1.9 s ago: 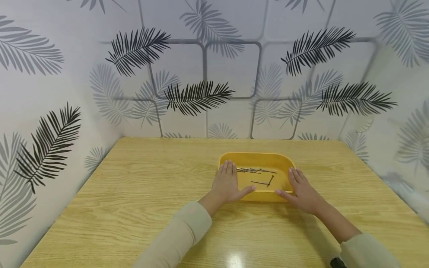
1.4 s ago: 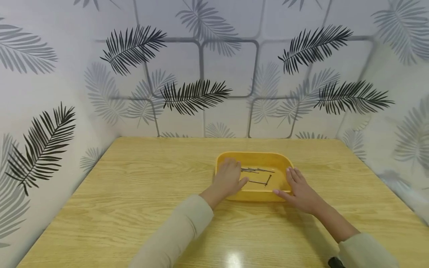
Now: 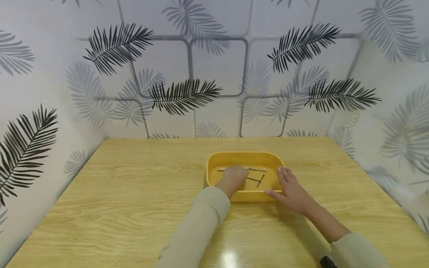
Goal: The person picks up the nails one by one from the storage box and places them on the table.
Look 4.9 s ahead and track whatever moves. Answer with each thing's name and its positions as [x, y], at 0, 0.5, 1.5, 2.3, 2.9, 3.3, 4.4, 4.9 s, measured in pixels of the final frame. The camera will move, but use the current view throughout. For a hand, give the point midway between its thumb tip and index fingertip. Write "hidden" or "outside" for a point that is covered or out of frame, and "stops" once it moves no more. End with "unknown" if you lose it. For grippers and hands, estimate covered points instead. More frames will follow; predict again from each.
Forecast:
metal nail: [251, 179] [252, 183] [249, 187] [252, 184] [248, 170] [248, 164] [227, 153] [214, 152]
left hand: [239, 177] [242, 177] [243, 182] [241, 177] [236, 170] [240, 172] [225, 161] [213, 159]

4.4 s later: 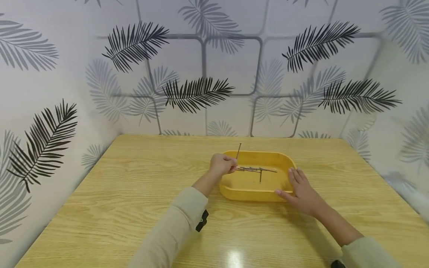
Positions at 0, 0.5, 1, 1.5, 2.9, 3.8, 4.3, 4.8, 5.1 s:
metal nail: [238, 152] [225, 150] [214, 151] [204, 152] [183, 158] [171, 160] [161, 163] [155, 170] [155, 172]
left hand: [236, 160] [224, 158] [214, 158] [205, 160] [186, 164] [175, 166] [164, 170] [156, 175] [156, 173]

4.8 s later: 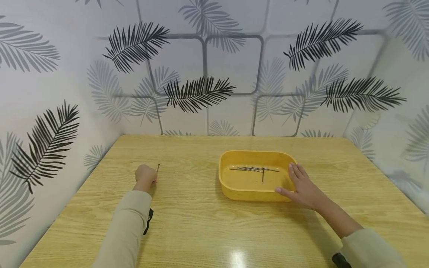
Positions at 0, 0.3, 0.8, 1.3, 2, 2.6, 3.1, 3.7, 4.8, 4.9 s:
left hand: [158, 175] [158, 173] [160, 173] [159, 173] [160, 174] [163, 170] [175, 161] [199, 151] [233, 158] [235, 159]

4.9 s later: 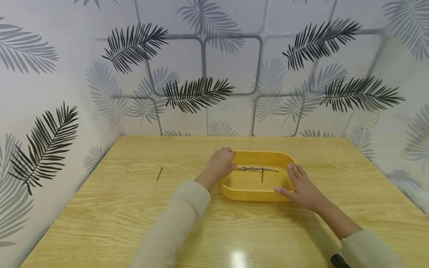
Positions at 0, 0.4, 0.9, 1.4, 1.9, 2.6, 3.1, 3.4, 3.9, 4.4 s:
metal nail: [238, 170] [238, 170] [238, 170] [238, 170] [243, 171] [243, 175] [245, 176] [244, 172] [244, 167] [240, 157]
left hand: [234, 160] [235, 167] [235, 168] [234, 170] [234, 170] [236, 172] [237, 173] [239, 173] [237, 170] [230, 160]

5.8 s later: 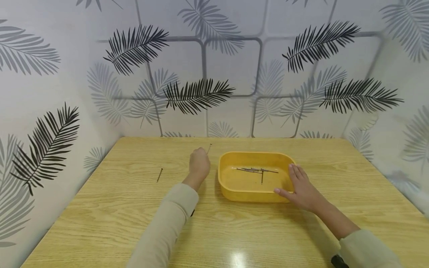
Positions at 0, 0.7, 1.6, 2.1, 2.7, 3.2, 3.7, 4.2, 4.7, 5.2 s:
metal nail: [208, 150] [200, 155] [190, 159] [183, 163] [180, 168] [177, 172] [176, 172] [175, 173] [175, 173] hidden
left hand: [206, 154] [199, 160] [192, 165] [186, 168] [182, 170] [179, 172] [178, 175] [177, 174] [178, 174] [179, 170]

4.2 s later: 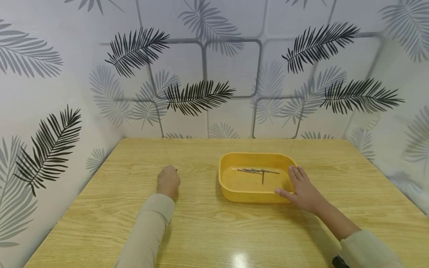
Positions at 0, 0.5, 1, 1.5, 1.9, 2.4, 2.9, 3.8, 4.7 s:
left hand: [178, 175] [179, 175] [179, 171] [179, 168] [185, 166] [194, 162] [199, 159] [212, 156] [225, 156]

